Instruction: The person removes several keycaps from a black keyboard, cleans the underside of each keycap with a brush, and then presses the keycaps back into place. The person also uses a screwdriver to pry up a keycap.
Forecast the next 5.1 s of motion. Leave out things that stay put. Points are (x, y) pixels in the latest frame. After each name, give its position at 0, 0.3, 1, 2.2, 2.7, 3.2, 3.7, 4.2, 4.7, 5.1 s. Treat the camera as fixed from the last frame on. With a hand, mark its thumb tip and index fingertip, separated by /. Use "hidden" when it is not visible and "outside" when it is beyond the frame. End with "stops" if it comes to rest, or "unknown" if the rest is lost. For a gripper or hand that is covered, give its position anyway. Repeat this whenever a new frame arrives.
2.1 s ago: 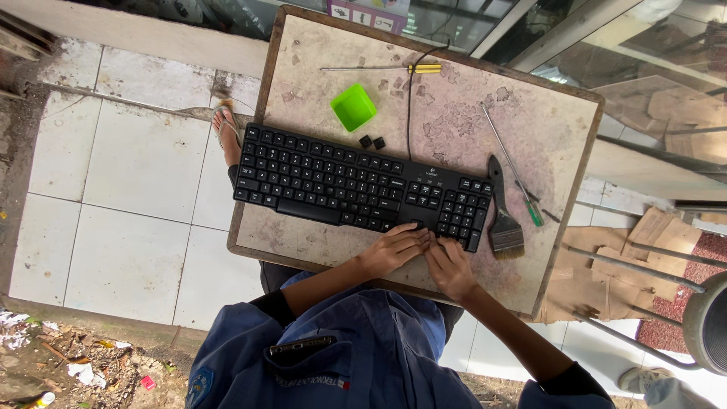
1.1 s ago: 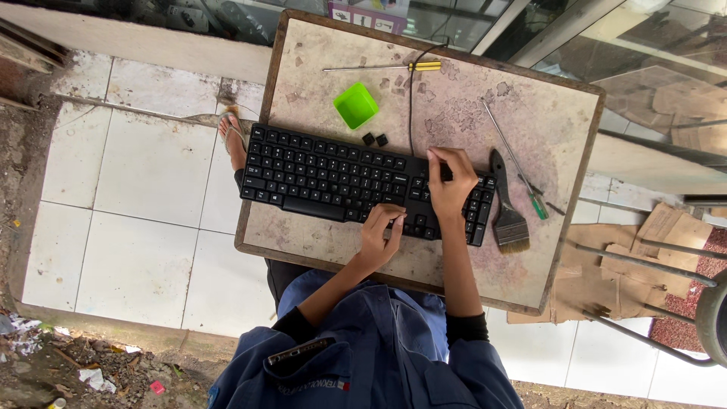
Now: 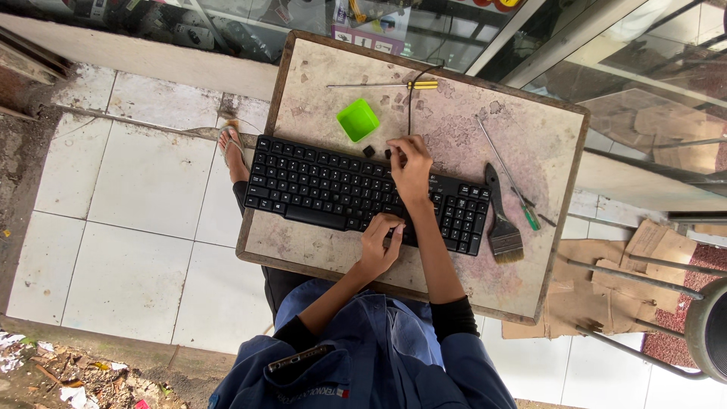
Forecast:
black keycap: (389, 153) (392, 155) hidden hidden hidden hidden hidden hidden (392, 226) (396, 223)
black-handled paintbrush: (500, 219) (500, 219) (500, 219) (500, 219) (500, 219) (500, 219) (511, 224) (450, 237) (414, 261) (529, 218)
green-handled screwdriver: (508, 174) (508, 174) (508, 174) (508, 174) (525, 169) (489, 179) (494, 186) stops
left hand: (399, 223)/(406, 229) (401, 223)/(406, 228) (390, 220)/(385, 201) (395, 222)/(400, 208) (400, 222)/(400, 206) (408, 223)/(407, 208) (403, 225)/(398, 204) (389, 227)/(391, 210) (396, 230)/(396, 216) (392, 222)/(394, 218)
right hand: (395, 148)/(390, 144) (380, 152)/(386, 146) (405, 173)/(405, 167) (519, 223)/(539, 206) (543, 212)/(540, 206) (510, 210)/(506, 203) (503, 230)/(527, 212) (439, 232)/(433, 226) (403, 253)/(404, 241) (530, 216)/(543, 207)

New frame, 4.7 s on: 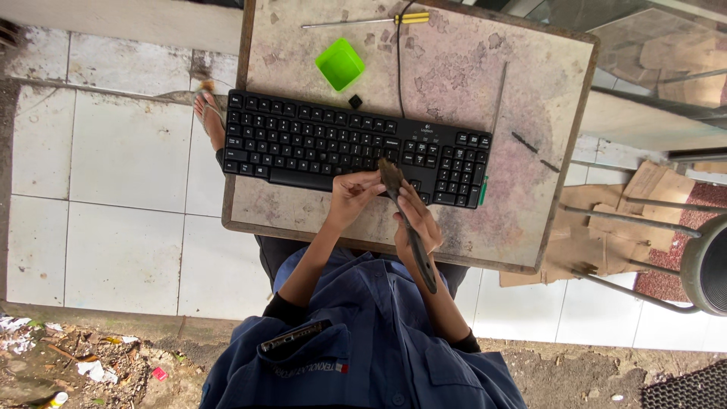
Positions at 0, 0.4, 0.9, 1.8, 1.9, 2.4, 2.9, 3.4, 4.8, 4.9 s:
black keycap: (383, 182) (388, 177) (385, 174) (393, 184) (397, 184) (402, 194) stops
black-handled paintbrush: (408, 218) (531, 163) (513, 165) stops
left hand: (388, 186)/(387, 171) (383, 177)/(385, 174) (381, 174)/(383, 172) (388, 182)/(392, 178) (391, 182)/(395, 180) (384, 185)/(391, 192) stops
right hand: (396, 210)/(396, 197) (532, 161)/(546, 149) (384, 180)/(383, 164) (388, 186)/(389, 175) (401, 183)/(404, 172) (407, 196)/(414, 189) (409, 198)/(411, 187) (397, 199)/(400, 196) (449, 200)/(449, 178) (407, 188)/(420, 175)

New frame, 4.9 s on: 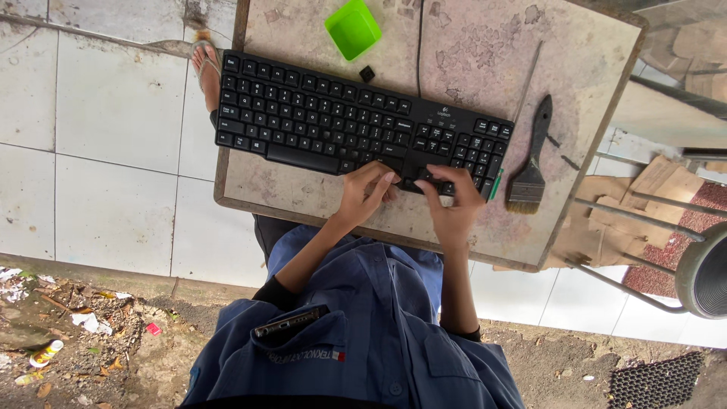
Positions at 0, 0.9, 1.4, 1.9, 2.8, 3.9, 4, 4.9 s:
black keycap: (367, 74) (367, 74) (370, 73) (426, 110) (422, 178) (421, 176) (451, 194) (451, 194)
left hand: (391, 173)/(399, 181) (373, 166)/(382, 173) (369, 85)/(363, 75) (427, 108)/(428, 97) (398, 151)/(400, 143) (403, 156)/(399, 148) (401, 154)/(399, 148) (235, 116)/(197, 90)
right hand: (416, 180)/(432, 167) (404, 190)/(405, 186) (405, 185)/(410, 191) (443, 187)/(448, 178) (415, 188)/(424, 170) (416, 191)/(417, 193) (432, 187)/(431, 183) (498, 203)/(506, 179)

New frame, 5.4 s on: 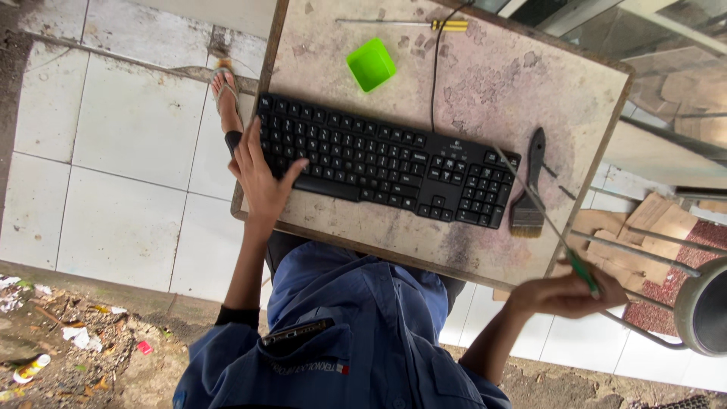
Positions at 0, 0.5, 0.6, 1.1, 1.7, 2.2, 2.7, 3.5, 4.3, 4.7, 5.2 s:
black keyboard: (384, 161) (400, 190) stops
green-handled screwdriver: (548, 220) (492, 241) (489, 237) (468, 242) (454, 236) (443, 234) (453, 235) (456, 232) (454, 235) (445, 228) (446, 232)
left hand: (307, 159)/(257, 121) (349, 204)/(318, 173) (389, 211)/(371, 177) (439, 222)/(435, 185) (430, 167)/(438, 157) (431, 166)/(437, 155) (412, 159)/(423, 148) (412, 167)/(428, 154) (395, 158)/(400, 144) (403, 165)/(408, 156) (398, 161)/(404, 150)
right hand: (593, 284)/(598, 269) (552, 309)/(559, 286) (532, 312)/(547, 287) (496, 320)/(503, 297) (461, 272)/(463, 267) (449, 264)/(445, 264) (466, 272)/(466, 270) (469, 269)/(471, 264) (470, 269)/(470, 264) (461, 263)/(460, 262) (464, 266)/(463, 262)

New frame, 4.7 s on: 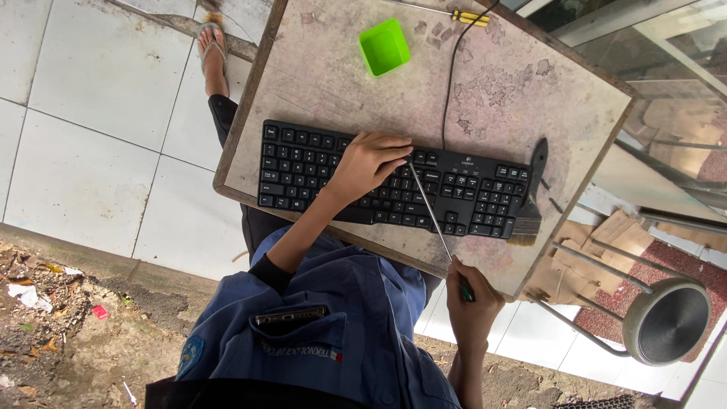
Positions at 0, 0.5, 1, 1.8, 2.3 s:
green-handled screwdriver: (438, 229) (439, 234) (432, 229) (509, 215) (506, 208)
left hand: (404, 160)/(411, 151) (402, 155)/(409, 144) (398, 162)/(407, 151) (434, 176)/(457, 144) (438, 152)/(434, 143)
right hand: (452, 267)/(451, 266) (454, 270)/(453, 266) (448, 263)/(444, 260) (525, 254)/(523, 249) (515, 246)/(517, 240)

